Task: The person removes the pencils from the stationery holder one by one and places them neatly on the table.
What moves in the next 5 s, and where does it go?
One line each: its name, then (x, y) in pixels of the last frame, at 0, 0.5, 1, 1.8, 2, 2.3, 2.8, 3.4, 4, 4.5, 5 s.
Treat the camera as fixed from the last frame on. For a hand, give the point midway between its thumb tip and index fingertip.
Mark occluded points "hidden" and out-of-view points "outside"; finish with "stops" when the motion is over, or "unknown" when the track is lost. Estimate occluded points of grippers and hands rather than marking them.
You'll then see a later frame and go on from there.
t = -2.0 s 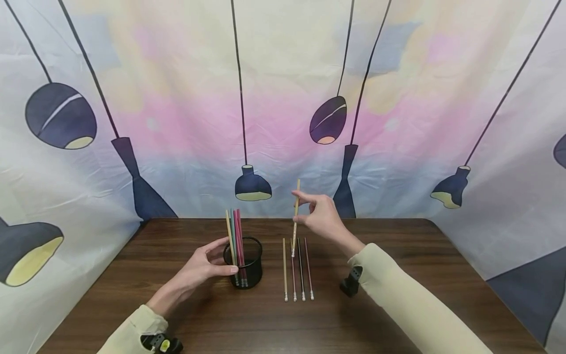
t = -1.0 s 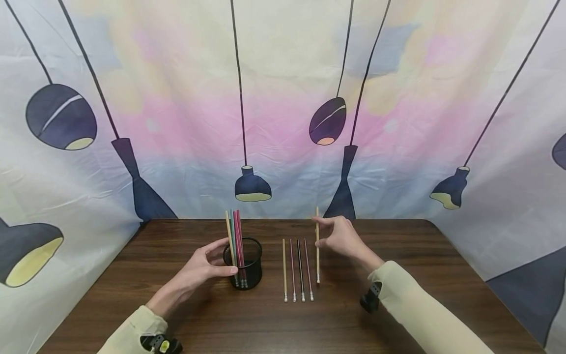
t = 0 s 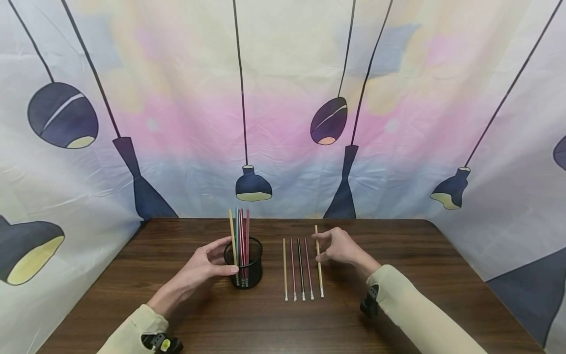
yellow pencil: (319, 262) (318, 264) (317, 267) (316, 268) (317, 268) (316, 268) (317, 268) (313, 246) stops
right hand: (308, 249) (307, 252) (307, 262) (304, 258) (305, 258) (305, 259) (305, 258) (304, 256) (291, 251) (272, 247) (255, 235)

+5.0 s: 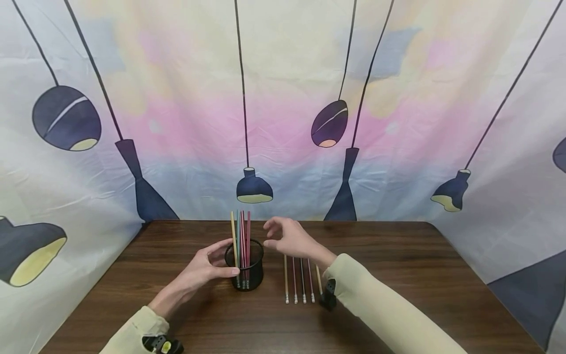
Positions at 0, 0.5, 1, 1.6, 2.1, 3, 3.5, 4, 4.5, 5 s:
red pencil: (249, 248) (249, 248) (248, 248) (249, 248) (248, 248) (252, 241) (253, 232) (258, 220) (273, 211) (294, 217)
right hand: (256, 237) (241, 236) (238, 238) (237, 237) (235, 238) (239, 228) (239, 218) (246, 206) (261, 197) (283, 202)

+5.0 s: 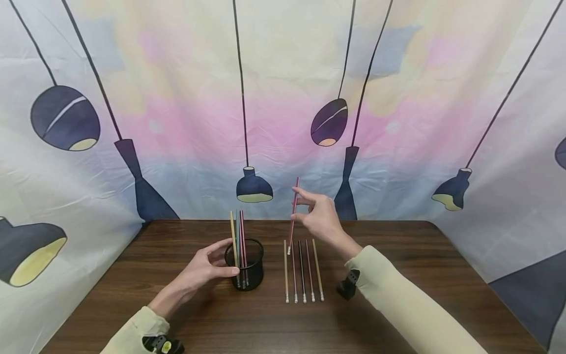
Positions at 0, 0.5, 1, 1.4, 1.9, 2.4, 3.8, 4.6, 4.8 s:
red pencil: (294, 216) (314, 226) (327, 242) (329, 252) (330, 261) (327, 266) stops
right hand: (283, 201) (304, 212) (316, 227) (318, 237) (318, 248) (316, 253) (312, 259) stops

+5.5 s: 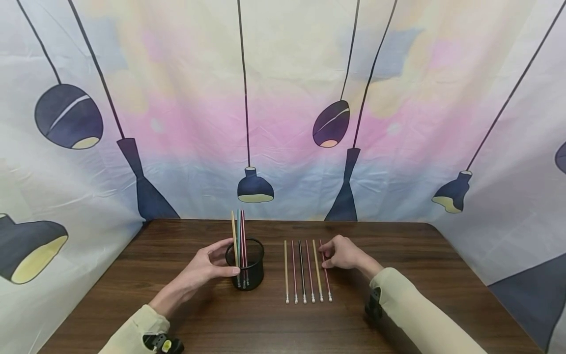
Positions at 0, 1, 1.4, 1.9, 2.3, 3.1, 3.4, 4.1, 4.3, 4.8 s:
red pencil: (325, 270) (322, 248) stops
right hand: (314, 260) (286, 251) (266, 244) (249, 240) (239, 240) (235, 243) (234, 242) (233, 242) (233, 242) (236, 233)

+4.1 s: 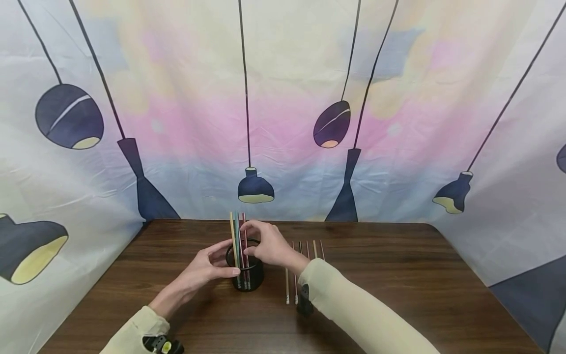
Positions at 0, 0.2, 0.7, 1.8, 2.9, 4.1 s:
red patterned pencil: (247, 250) (247, 250) (249, 245) (252, 232) (274, 208) (331, 247)
right hand: (234, 243) (234, 242) (236, 234) (239, 217) (262, 192) (321, 230)

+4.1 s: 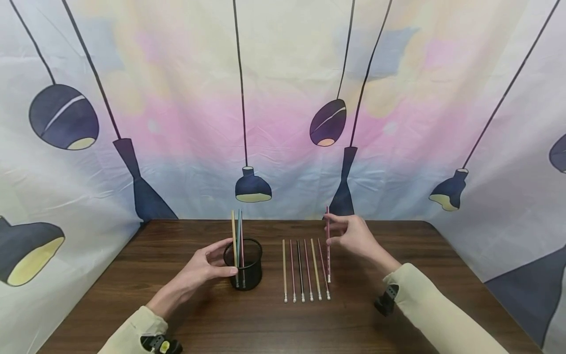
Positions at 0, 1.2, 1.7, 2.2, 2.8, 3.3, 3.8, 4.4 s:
red patterned pencil: (328, 245) (334, 265) (331, 268) (330, 267) (330, 266) (329, 267) (327, 267) (326, 254)
right hand: (318, 229) (322, 253) stops

